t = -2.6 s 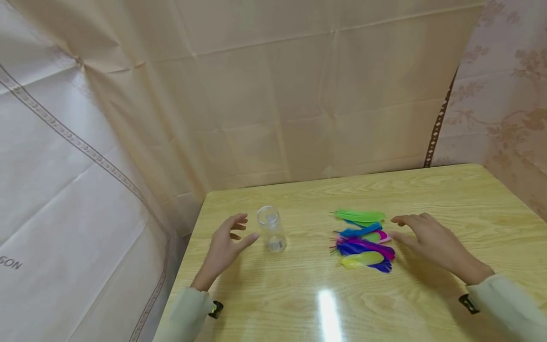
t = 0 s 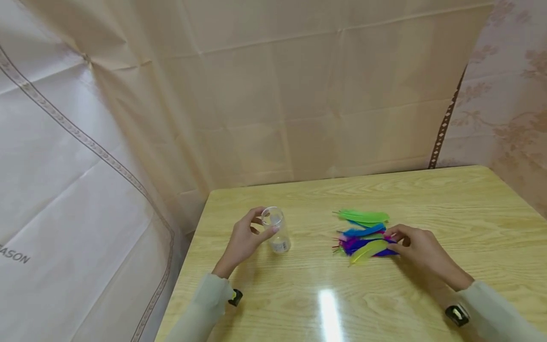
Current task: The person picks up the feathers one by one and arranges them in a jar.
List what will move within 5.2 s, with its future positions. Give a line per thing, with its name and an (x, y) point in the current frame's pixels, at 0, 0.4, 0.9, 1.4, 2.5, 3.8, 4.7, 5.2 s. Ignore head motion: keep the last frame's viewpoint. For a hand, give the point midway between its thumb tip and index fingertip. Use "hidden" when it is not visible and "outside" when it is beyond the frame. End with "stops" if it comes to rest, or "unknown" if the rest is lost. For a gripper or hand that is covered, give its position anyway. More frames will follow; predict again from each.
dark blue feather: (368, 247) (371, 243) (370, 233) (370, 228) (361, 219) (337, 207) (323, 206) (313, 204)
right hand: (387, 242) (391, 242) (394, 233) (393, 227) (382, 218) (358, 206) (343, 204) (333, 202)

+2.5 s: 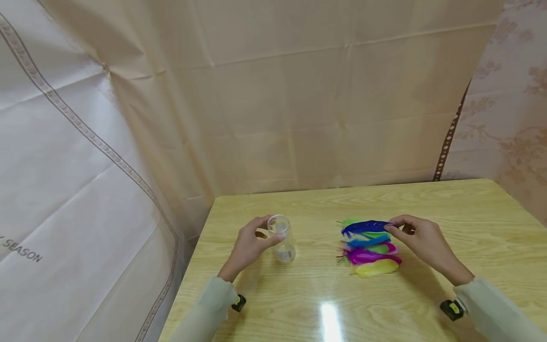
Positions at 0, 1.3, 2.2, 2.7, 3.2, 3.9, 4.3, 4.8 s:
dark blue feather: (365, 227) (341, 215) (327, 213) (317, 211) (312, 209) (302, 209) (295, 211) (288, 215)
right hand: (387, 227) (363, 215) (347, 212) (337, 210) (331, 208) (321, 207) (314, 208) (307, 209)

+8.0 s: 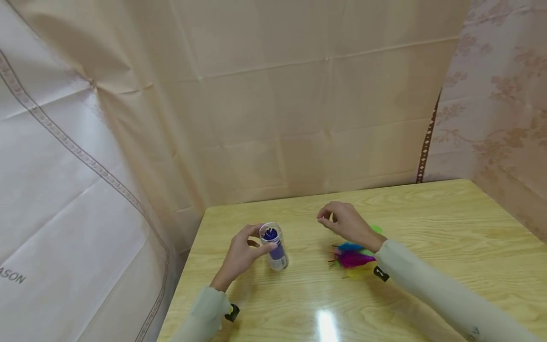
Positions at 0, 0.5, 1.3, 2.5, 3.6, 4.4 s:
light green feather: (375, 230) (375, 230) (375, 230) (375, 230) (363, 234) (363, 230)
right hand: (319, 221) (335, 222) (356, 226) (372, 229) (379, 229) (380, 225)

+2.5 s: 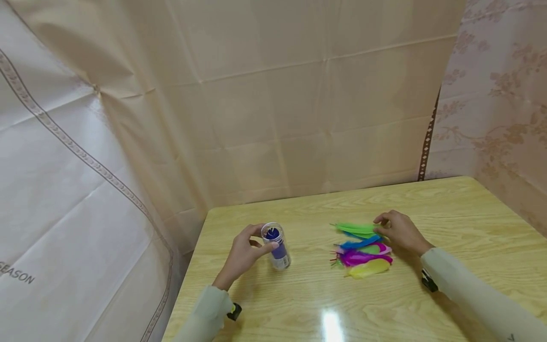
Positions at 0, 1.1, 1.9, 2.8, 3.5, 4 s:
light green feather: (357, 228) (359, 228) (359, 225) (357, 221) (350, 218) (346, 219)
right hand: (374, 227) (380, 228) (381, 223) (379, 219) (373, 217) (366, 218)

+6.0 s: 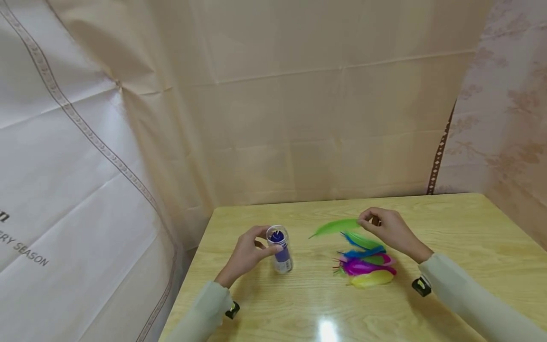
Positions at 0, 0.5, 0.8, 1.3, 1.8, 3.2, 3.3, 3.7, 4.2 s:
light green feather: (338, 226) (334, 225) (333, 224) (330, 223) (325, 220) (311, 214) (310, 214) (302, 217) (293, 221)
right hand: (359, 223) (356, 222) (356, 221) (353, 218) (349, 215) (335, 210) (333, 210) (323, 211) (314, 213)

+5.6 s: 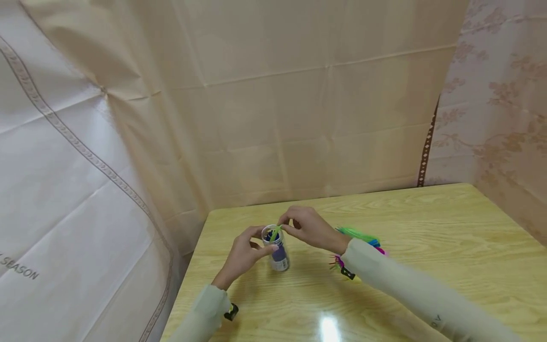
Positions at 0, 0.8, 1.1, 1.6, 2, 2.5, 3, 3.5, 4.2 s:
light green feather: (274, 233) (277, 248) (276, 243) stops
right hand: (281, 227) (274, 236) (280, 228) (308, 224) (333, 227) (358, 235) (372, 240) (376, 239) (377, 245)

